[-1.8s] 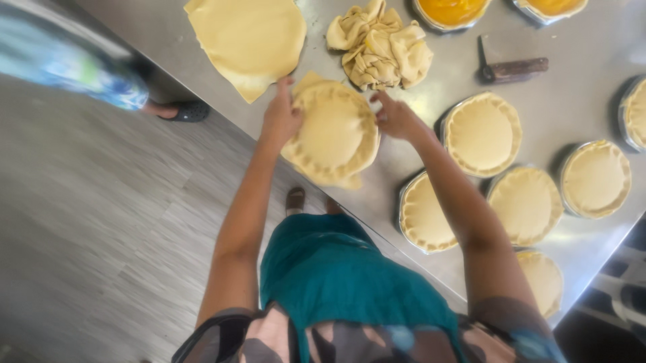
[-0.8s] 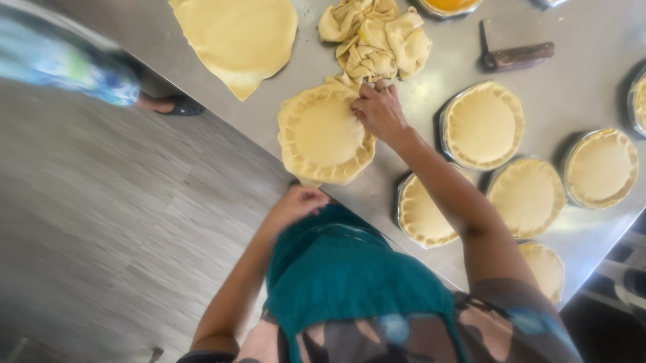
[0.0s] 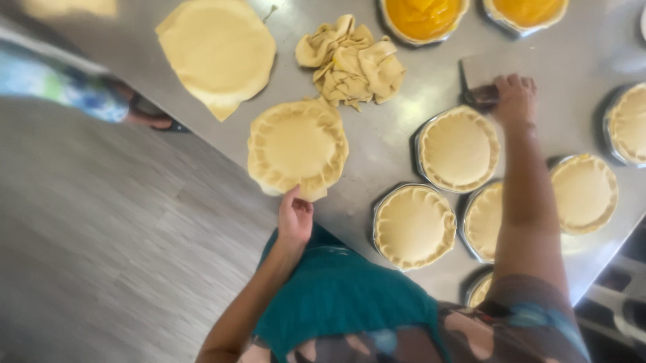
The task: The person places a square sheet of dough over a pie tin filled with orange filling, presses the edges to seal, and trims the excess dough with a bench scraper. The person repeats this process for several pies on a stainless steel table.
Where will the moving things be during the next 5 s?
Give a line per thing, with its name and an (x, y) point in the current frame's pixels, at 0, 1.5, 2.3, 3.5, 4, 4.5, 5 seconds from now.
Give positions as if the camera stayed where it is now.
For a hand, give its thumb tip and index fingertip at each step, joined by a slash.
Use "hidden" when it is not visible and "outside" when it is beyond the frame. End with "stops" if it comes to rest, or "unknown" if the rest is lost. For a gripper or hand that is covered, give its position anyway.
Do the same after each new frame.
dough-covered pie in foil tin: (298, 149) (281, 110) (299, 135) (311, 155) (303, 167) (294, 135) (341, 119)
wooden-handled metal bench scraper: (495, 83) (308, 182) (353, 141) (337, 123) (392, 129) (343, 189) (321, 193)
left hand: (298, 188)/(298, 185) (250, 151)/(259, 135) (253, 141)/(269, 121) (273, 138)/(297, 125) (267, 138)/(300, 129) (270, 87)/(305, 91) (347, 36)/(332, 35)
right hand: (496, 100)/(498, 83) (318, 200)/(327, 188) (360, 155)/(367, 144) (358, 135)/(356, 117) (395, 140)/(401, 116) (360, 179)/(387, 173) (379, 159)/(377, 143)

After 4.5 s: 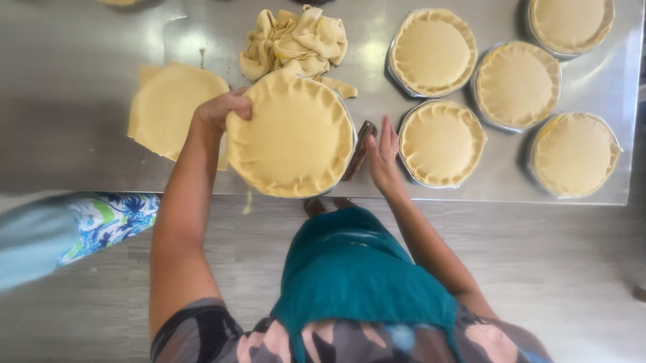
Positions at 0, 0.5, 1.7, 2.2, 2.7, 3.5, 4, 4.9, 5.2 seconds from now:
dough-covered pie in foil tin: (290, 135) (316, 93) (287, 47) (296, 39) (298, 60) (309, 107) (326, 126) (320, 124) (394, 33)
wooden-handled metal bench scraper: (359, 149) (344, 165) (367, 148) (396, 50) (381, 57) (363, 66) (356, 74) (417, 38) (575, 47)
left hand: (244, 111)/(273, 95) (274, 20)/(262, 29) (259, 92)/(267, 72) (269, 85)/(278, 68) (263, 94)/(272, 79) (268, 116)/(282, 108) (288, 116)/(298, 109) (278, 114)/(291, 113) (358, 27)/(364, 31)
right hand: (368, 132)/(387, 111) (372, 102)/(360, 92) (387, 152)/(374, 143) (390, 71)/(406, 49) (391, 60)/(397, 47) (374, 62)/(376, 54) (370, 77)/(368, 58) (427, 42)/(433, 17) (598, 50)/(592, 43)

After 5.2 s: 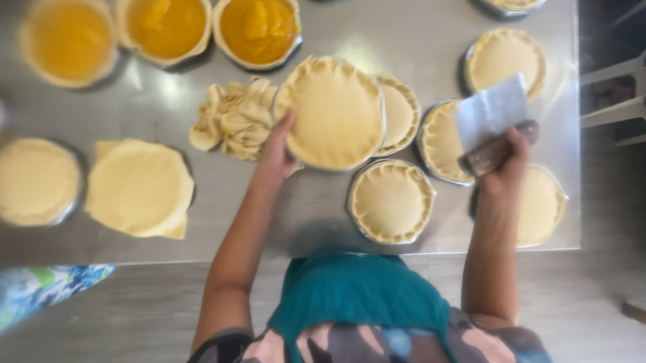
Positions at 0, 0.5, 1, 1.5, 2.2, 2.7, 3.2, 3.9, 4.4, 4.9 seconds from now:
dough-covered pie in foil tin: (329, 113) (425, 7) outside stops
dough-covered pie in foil tin: (141, 188) (141, 188) (141, 188) (147, 180) (188, 198) (207, 203) (208, 199) (209, 199) (211, 198) (221, 197)
wooden-handled metal bench scraper: (495, 123) (597, 182) (544, 123) (357, 116) (300, 69) (207, 107) (215, 102) stops
left hand: (290, 115)/(303, 110) (410, 5)/(400, 5) (429, 2)/outside (124, 203)/(103, 213) (226, 231)/(221, 228) (282, 231)/(282, 214) (249, 200)/(248, 194) (249, 185)/(242, 178) (238, 171)/(231, 165) (175, 188)/(160, 187)
right hand: (512, 129)/(509, 120) (622, 188)/(618, 182) (572, 130)/(564, 113) (356, 129)/(358, 98) (292, 83)/(302, 43) (220, 136)/(197, 125) (254, 201)/(249, 193) (251, 180)/(246, 173) (237, 169)/(232, 163) (261, 173)/(261, 159)

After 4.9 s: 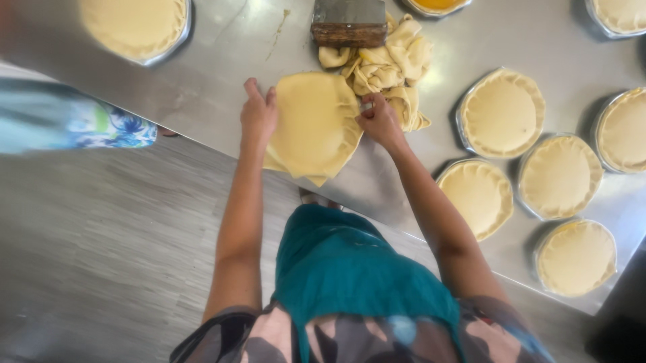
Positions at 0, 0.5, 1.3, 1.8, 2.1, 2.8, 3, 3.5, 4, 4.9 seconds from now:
dough-covered pie in foil tin: (313, 125) (313, 121) (309, 116) (308, 118) (309, 115) (304, 115) (310, 113) (311, 112) (319, 129) (320, 129)
left hand: (273, 93)/(254, 85) (331, 78)/(330, 67) (347, 136)/(348, 129) (348, 112)/(345, 104) (343, 102)/(338, 95) (279, 122)/(258, 107) (277, 105)/(256, 89) (270, 120)/(253, 108) (312, 98)/(314, 78) (356, 140)/(354, 133)
right hand: (359, 120)/(366, 105) (355, 166)/(358, 159) (355, 133)/(354, 129) (354, 110)/(354, 102) (348, 101)/(346, 95) (358, 113)/(358, 107) (365, 117)/(374, 105) (361, 117)/(366, 113) (354, 174)/(354, 169) (363, 139)/(362, 131)

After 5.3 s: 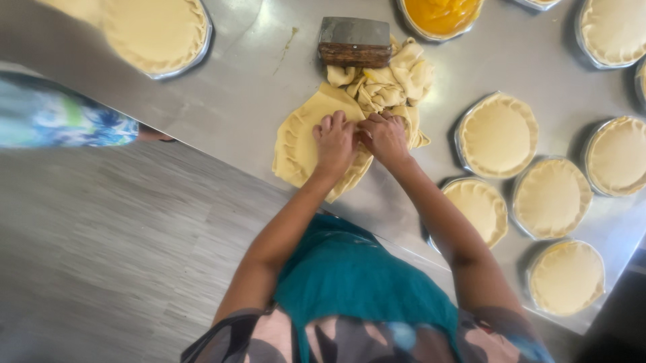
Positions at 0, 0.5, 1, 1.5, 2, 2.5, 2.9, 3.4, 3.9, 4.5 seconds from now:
dough-covered pie in foil tin: (323, 141) (322, 145) (324, 153) (316, 140) (312, 137) (315, 140) (316, 142) (314, 143) (322, 145) (343, 127)
wooden-handled metal bench scraper: (354, 42) (354, 42) (354, 42) (354, 42) (354, 42) (354, 42) (354, 42) (351, 46) (381, 72) (363, 226)
left hand: (356, 141)/(355, 131) (344, 129)/(340, 118) (287, 133)/(273, 114) (344, 146)/(350, 138) (346, 154)/(346, 147) (316, 145)/(317, 133) (276, 175)/(275, 164) (280, 167)/(274, 156) (300, 156)/(302, 149) (334, 170)/(349, 164)
right hand: (362, 138)/(360, 130) (355, 126)/(354, 119) (368, 151)/(370, 147) (364, 173)/(363, 163) (352, 154)/(355, 145) (354, 135)/(352, 131) (349, 121)/(347, 120) (351, 80)/(340, 67) (382, 100)/(395, 64) (360, 250)/(380, 234)

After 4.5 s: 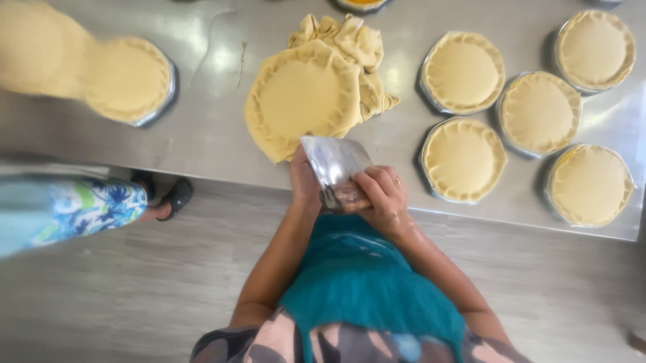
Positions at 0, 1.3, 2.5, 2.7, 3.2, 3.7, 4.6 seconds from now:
dough-covered pie in foil tin: (302, 101) (308, 77) (330, 128) (297, 115) (301, 101) (285, 63) (325, 53)
wooden-handled metal bench scraper: (339, 172) (372, 66) (371, 58) (415, 85) (351, 146) (351, 146) (385, 100)
left hand: (308, 142)/(321, 134) (300, 121)/(298, 104) (298, 151)/(306, 131) (262, 143)/(271, 119) (253, 61)/(276, 63) (281, 109)/(294, 95) (311, 100)/(318, 87)
right hand: (349, 201)/(357, 175) (389, 86)/(389, 68) (393, 71)/(386, 55) (415, 110)/(423, 97) (370, 99)/(340, 102) (330, 97)/(322, 81) (402, 118)/(409, 94)

